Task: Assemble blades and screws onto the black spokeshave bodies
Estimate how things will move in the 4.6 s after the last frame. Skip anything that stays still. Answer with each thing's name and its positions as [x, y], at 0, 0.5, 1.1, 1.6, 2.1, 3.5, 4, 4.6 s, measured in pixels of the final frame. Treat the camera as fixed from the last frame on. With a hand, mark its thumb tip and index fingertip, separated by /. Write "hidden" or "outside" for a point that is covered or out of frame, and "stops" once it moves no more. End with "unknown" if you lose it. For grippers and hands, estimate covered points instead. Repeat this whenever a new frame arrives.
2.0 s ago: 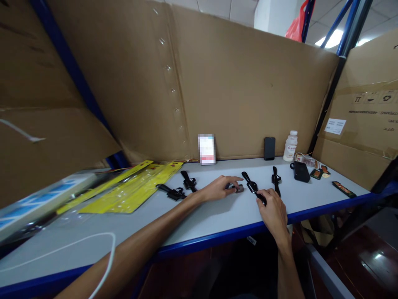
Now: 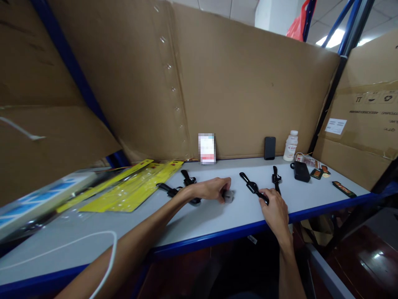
black spokeshave body: [253, 188] [253, 188] [249, 193] [245, 196] stops
silver slotted blade: [229, 196] [227, 198] [241, 186] [237, 186] [235, 187] [244, 190] [245, 194] [245, 195]
left hand: [222, 203]/[229, 192] [226, 198]/[229, 198] [240, 184]/[237, 186] [235, 182]/[237, 179] [232, 185]/[237, 186] [242, 187]/[245, 190] [242, 190]/[247, 191] [242, 191]/[246, 194]
right hand: [263, 198]/[259, 192] [263, 199]/[258, 192] [262, 204]/[255, 195] [261, 205]/[253, 196] [261, 204]/[253, 196] [258, 202]/[252, 197] stops

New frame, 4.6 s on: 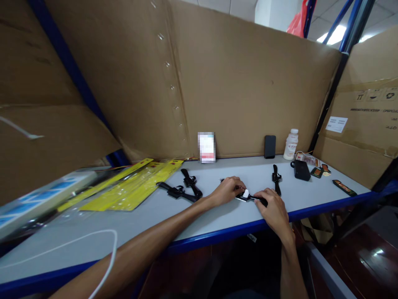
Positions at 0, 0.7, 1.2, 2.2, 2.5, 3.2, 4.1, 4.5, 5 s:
small black cap plate: hidden [225, 182] [226, 181] [244, 195] [242, 194] [241, 194] [241, 195] [242, 195] hidden
left hand: [242, 189]/[246, 192] [227, 172]/[231, 174] [225, 182]/[226, 179] [244, 189]/[249, 193] [227, 172]/[233, 174] [218, 183]/[221, 184] [235, 183]/[236, 184] [242, 189]/[243, 191] [244, 189]/[245, 193]

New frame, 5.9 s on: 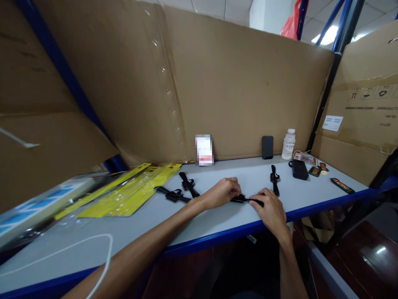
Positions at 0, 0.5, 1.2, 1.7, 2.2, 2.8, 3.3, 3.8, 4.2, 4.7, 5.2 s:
left hand: [236, 192]/[241, 197] [237, 192]/[240, 197] [241, 193]/[241, 198] [236, 192]/[243, 197] [237, 193]/[239, 198] [230, 189]/[238, 195] [229, 189]/[239, 194] [228, 190]/[242, 193] [228, 190]/[242, 193] [226, 188]/[236, 190] [232, 199]/[239, 197]
right hand: [252, 200]/[248, 198] [252, 200]/[249, 198] [253, 200]/[249, 198] [253, 200]/[250, 198] [253, 200]/[250, 197] [254, 200]/[250, 197] [254, 200]/[250, 198] [254, 200]/[250, 198] [254, 200]/[250, 198] [254, 200]/[250, 197] [256, 199]/[250, 190]

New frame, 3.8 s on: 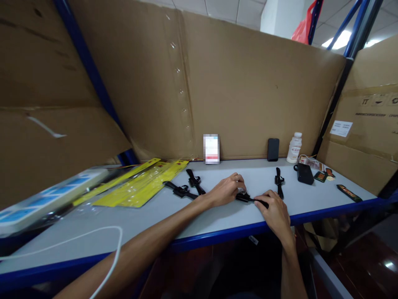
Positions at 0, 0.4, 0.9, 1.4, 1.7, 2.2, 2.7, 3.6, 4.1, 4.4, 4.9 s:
left hand: [233, 189]/[246, 193] [232, 189]/[246, 193] [231, 188]/[241, 190] [236, 199]/[243, 197] [236, 197]/[241, 200] [237, 197]/[247, 193] [237, 198]/[248, 195] [236, 197]/[243, 197] [236, 195]/[238, 199] [236, 196]/[245, 193] [242, 190]/[248, 188]

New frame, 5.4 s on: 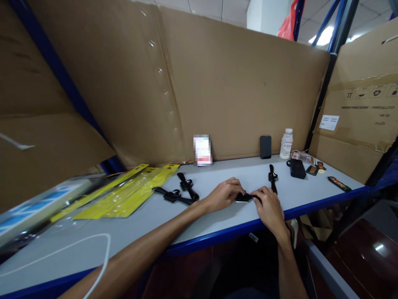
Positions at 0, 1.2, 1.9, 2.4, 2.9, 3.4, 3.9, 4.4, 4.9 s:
left hand: [236, 191]/[247, 196] [235, 195]/[233, 196] [237, 199]/[234, 198] [237, 198]/[245, 191] [242, 199]/[245, 196] [242, 193]/[245, 192] [241, 193]/[245, 196] [238, 192]/[240, 194] [239, 200]/[235, 198]

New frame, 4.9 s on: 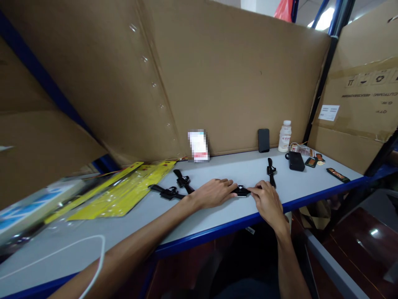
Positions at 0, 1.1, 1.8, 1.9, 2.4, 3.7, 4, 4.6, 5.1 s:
black spokeshave body: [241, 192] [241, 193] [241, 191] [241, 191] [241, 192] [249, 186] stops
black spokeshave body: [183, 181] [183, 181] [183, 181] [183, 181] [183, 181] [225, 188] [235, 186] stops
black spokeshave body: [271, 170] [271, 170] [271, 170] [271, 170] [271, 170] [271, 170] [271, 170] [267, 176] [257, 179]
left hand: [238, 194]/[234, 193] [238, 196]/[232, 197] [225, 184]/[224, 189] [223, 184]/[223, 189] [224, 185]/[224, 190] [228, 190]/[234, 183] [238, 190]/[245, 177] [244, 194]/[252, 186] [244, 194]/[252, 178]
right hand: [253, 193]/[245, 189] [253, 193]/[245, 189] [253, 192]/[248, 187] [254, 192]/[248, 186] [254, 192]/[248, 187] [254, 194]/[252, 192] [250, 189]/[248, 188] [267, 187]/[264, 190] [262, 188]/[257, 188]

